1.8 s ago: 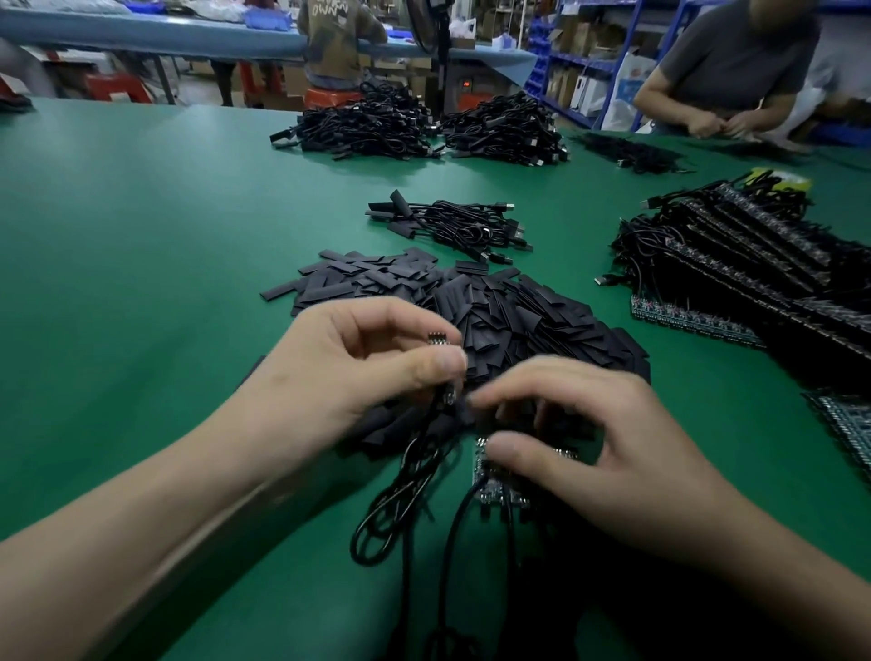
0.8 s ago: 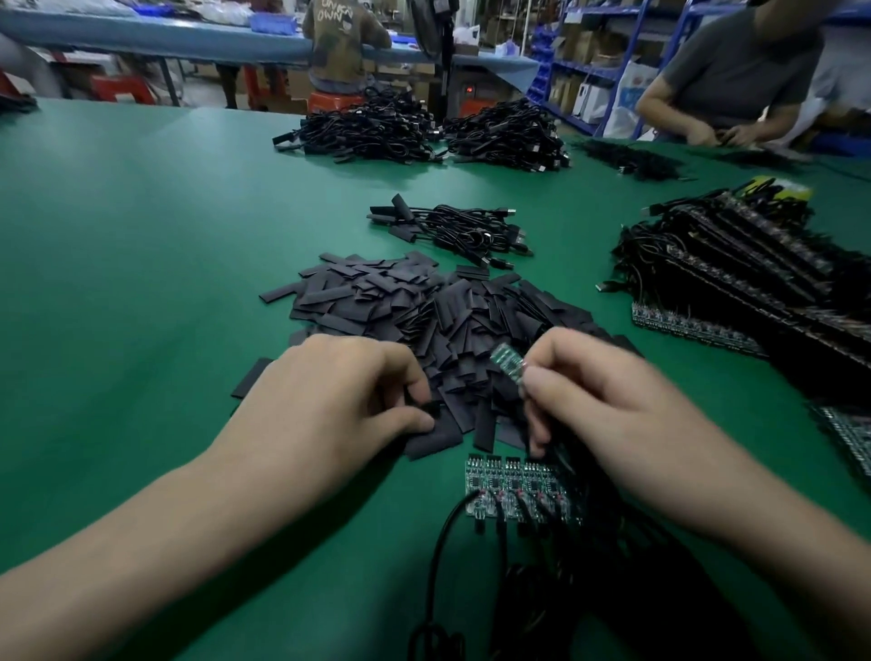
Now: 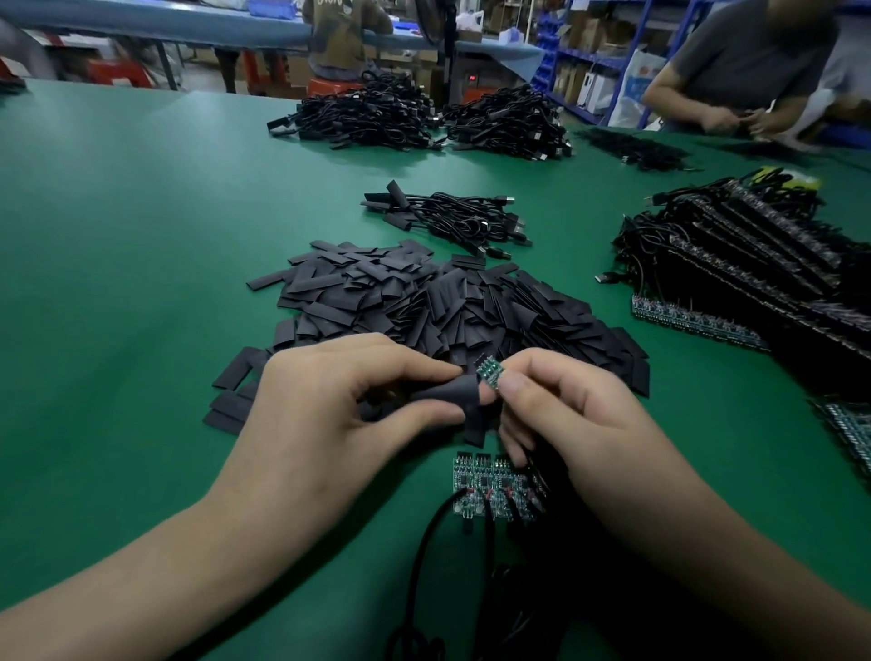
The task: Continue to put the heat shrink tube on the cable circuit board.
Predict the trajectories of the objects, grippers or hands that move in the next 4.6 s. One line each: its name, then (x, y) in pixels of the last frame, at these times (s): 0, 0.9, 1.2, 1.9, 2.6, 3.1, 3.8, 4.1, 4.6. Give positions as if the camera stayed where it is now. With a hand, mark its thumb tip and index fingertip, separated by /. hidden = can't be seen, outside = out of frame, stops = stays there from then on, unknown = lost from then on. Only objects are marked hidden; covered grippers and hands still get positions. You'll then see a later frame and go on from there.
black USB cable with small circuit board: (495, 376) (491, 417) (484, 439) (488, 404) (479, 387) (488, 384) (469, 401) (455, 386) (522, 212)
black heat shrink tube: (446, 394) (450, 409) (440, 436) (449, 399) (447, 390) (467, 363) (453, 368) (429, 338) hidden
left hand: (465, 416)/(461, 376) (459, 429)/(457, 397) (472, 450)/(479, 415) (457, 415)/(463, 385) (457, 403)/(468, 371) (473, 394)/(459, 313) (461, 402)/(451, 322) (444, 367)/(426, 288) (519, 465)/(469, 425)
right hand: (497, 371)/(475, 411) (499, 412)/(489, 413) (483, 427)/(496, 419) (506, 410)/(501, 407) (500, 407)/(497, 380) (496, 397)/(508, 401) (481, 420)/(476, 408) (476, 434)/(483, 365) (519, 231)/(527, 215)

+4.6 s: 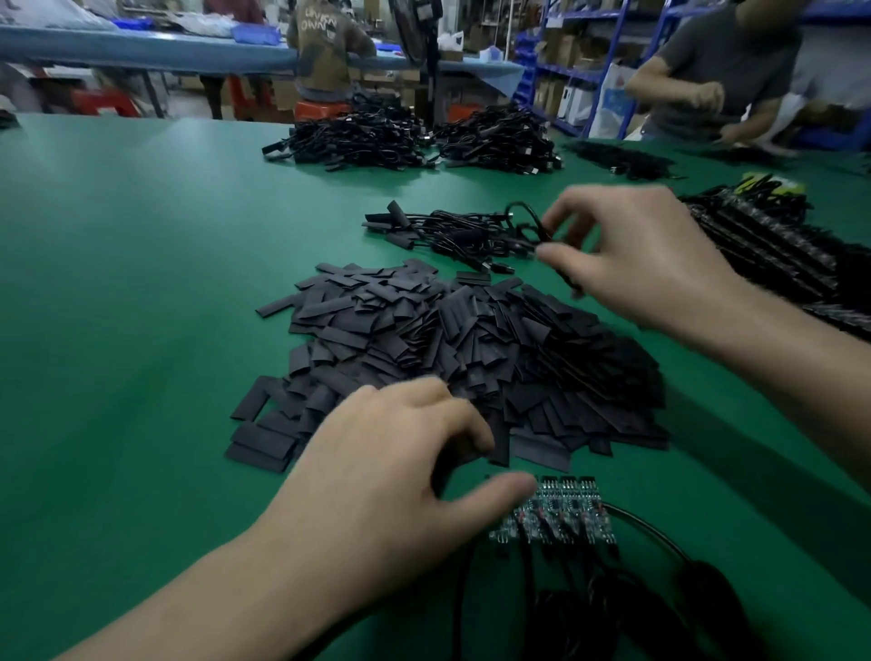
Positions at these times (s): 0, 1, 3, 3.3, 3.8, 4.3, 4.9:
black USB cable with small circuit board: (533, 232) (458, 240) hidden hidden hidden hidden hidden
black USB cable with small circuit board: hidden (500, 496) (646, 297) (636, 311) (559, 376) (572, 385) (531, 440)
black heat shrink tube: hidden hidden hidden (453, 448) (509, 427) (454, 409) (473, 425)
left hand: (558, 487)/(496, 446) (522, 473)/(518, 451) (510, 472)/(471, 427) (481, 463)/(458, 447) (517, 442)/(507, 411) (485, 430)/(481, 395) (493, 447)/(492, 407)
right hand: (530, 249)/(536, 234) (511, 472)/(515, 486) (652, 300)/(635, 367) (629, 329)/(638, 370) (522, 421)/(506, 444) (610, 360)/(536, 437) (540, 457)/(572, 499)

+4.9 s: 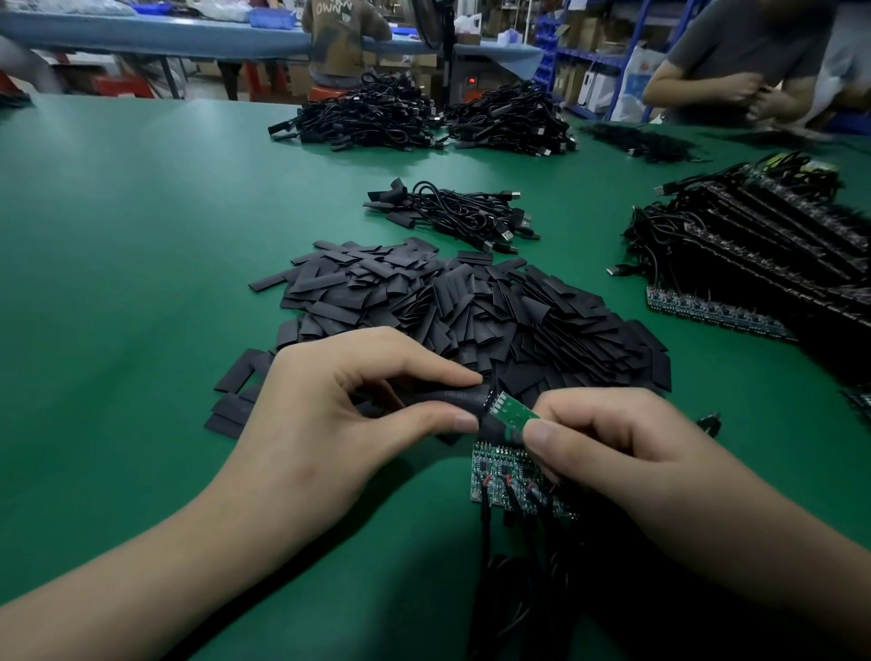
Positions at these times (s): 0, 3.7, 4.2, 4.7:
black heat shrink tube: (456, 399) (478, 422) stops
left hand: (476, 422)/(476, 381) (500, 437)/(508, 402) (495, 437)/(506, 400) (513, 441)/(518, 410)
right hand: (524, 432)/(560, 481) (519, 418)/(528, 443) (539, 431)/(517, 438) (527, 418)/(522, 439)

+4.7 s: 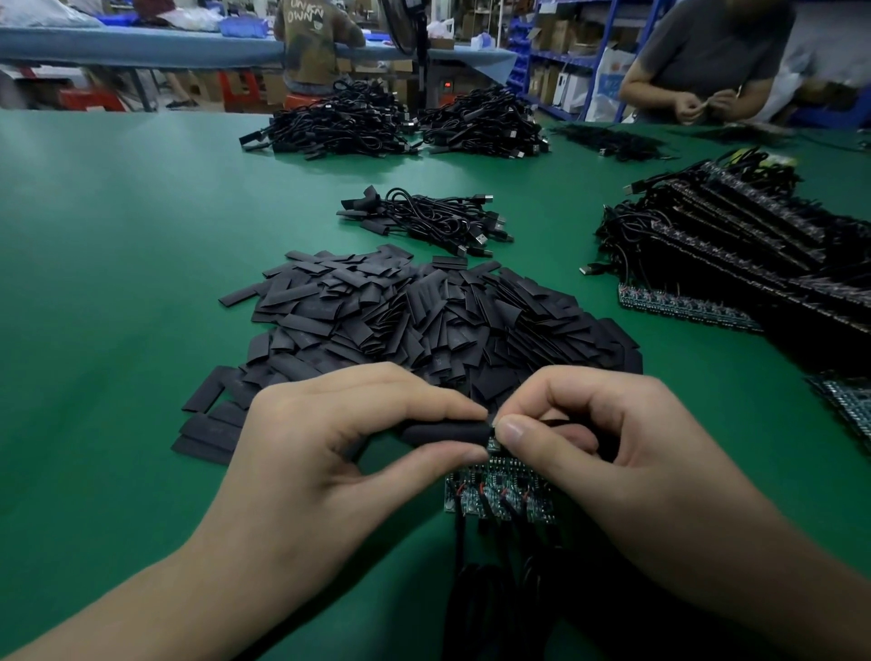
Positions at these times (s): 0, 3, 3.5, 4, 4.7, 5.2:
black USB cable with small circuit board: (495, 435) (487, 459) (485, 454) (483, 428) (508, 388) (493, 403)
black heat shrink tube: (446, 433) (474, 410) (452, 399) (435, 380) (463, 398) (448, 398)
right hand: (492, 424)/(491, 445) (499, 426)/(468, 437) (500, 416)/(459, 447) (482, 446)/(457, 424) (522, 394)/(508, 385) (507, 414)/(495, 410)

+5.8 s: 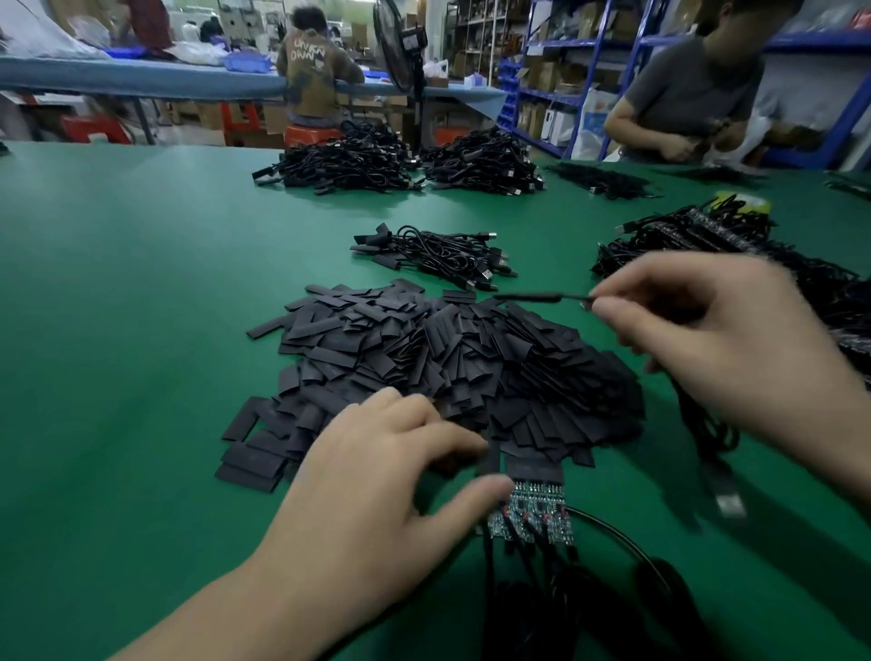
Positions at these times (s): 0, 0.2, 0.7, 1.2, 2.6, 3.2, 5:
circuit board panel with black cables: (528, 515) (516, 514) (518, 500) (513, 496) hidden (513, 509) (513, 509)
black USB cable with small circuit board: (599, 303) (544, 184) (430, 245) (430, 245) hidden hidden hidden
black heat shrink tube: (528, 297) (493, 195) hidden hidden hidden hidden hidden
black USB cable with small circuit board: hidden hidden hidden (478, 490) (477, 440) (599, 370) (536, 462)
left hand: (523, 482)/(496, 450) (559, 562)/(506, 460) (529, 512)/(503, 462) (497, 487)/(495, 455) (486, 431)/(479, 406) (455, 462)/(453, 450) unknown
right hand: (599, 309)/(589, 314) (537, 186)/(534, 179) (394, 201)/(399, 197) (493, 463)/(493, 478) (477, 477)/(452, 459) (588, 371)/(599, 421) (535, 439)/(553, 479)

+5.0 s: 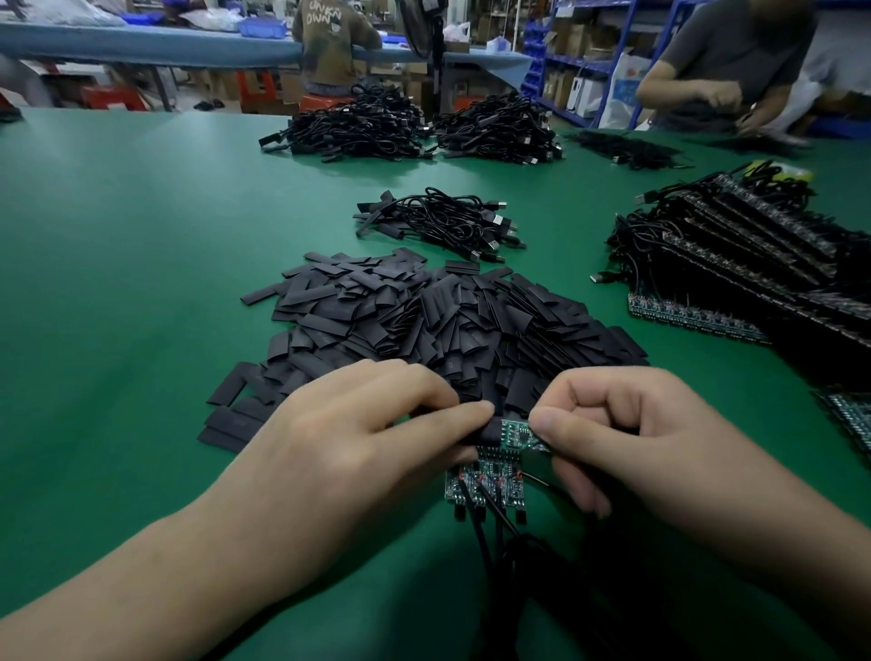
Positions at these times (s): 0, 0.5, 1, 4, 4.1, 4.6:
circuit board panel with black cables: (486, 482) (486, 482) (486, 482) (486, 482) (486, 482) (461, 473)
black USB cable with small circuit board: (523, 436) (520, 457) (505, 420) (470, 402) (496, 404) (464, 177)
black heat shrink tube: hidden hidden (455, 419) (426, 339) (432, 340) (412, 160)
right hand: (524, 413)/(539, 455) (508, 429)/(514, 461) (522, 427)/(522, 424) (473, 467)/(475, 440) (510, 444)/(510, 406) (471, 180)/(467, 164)

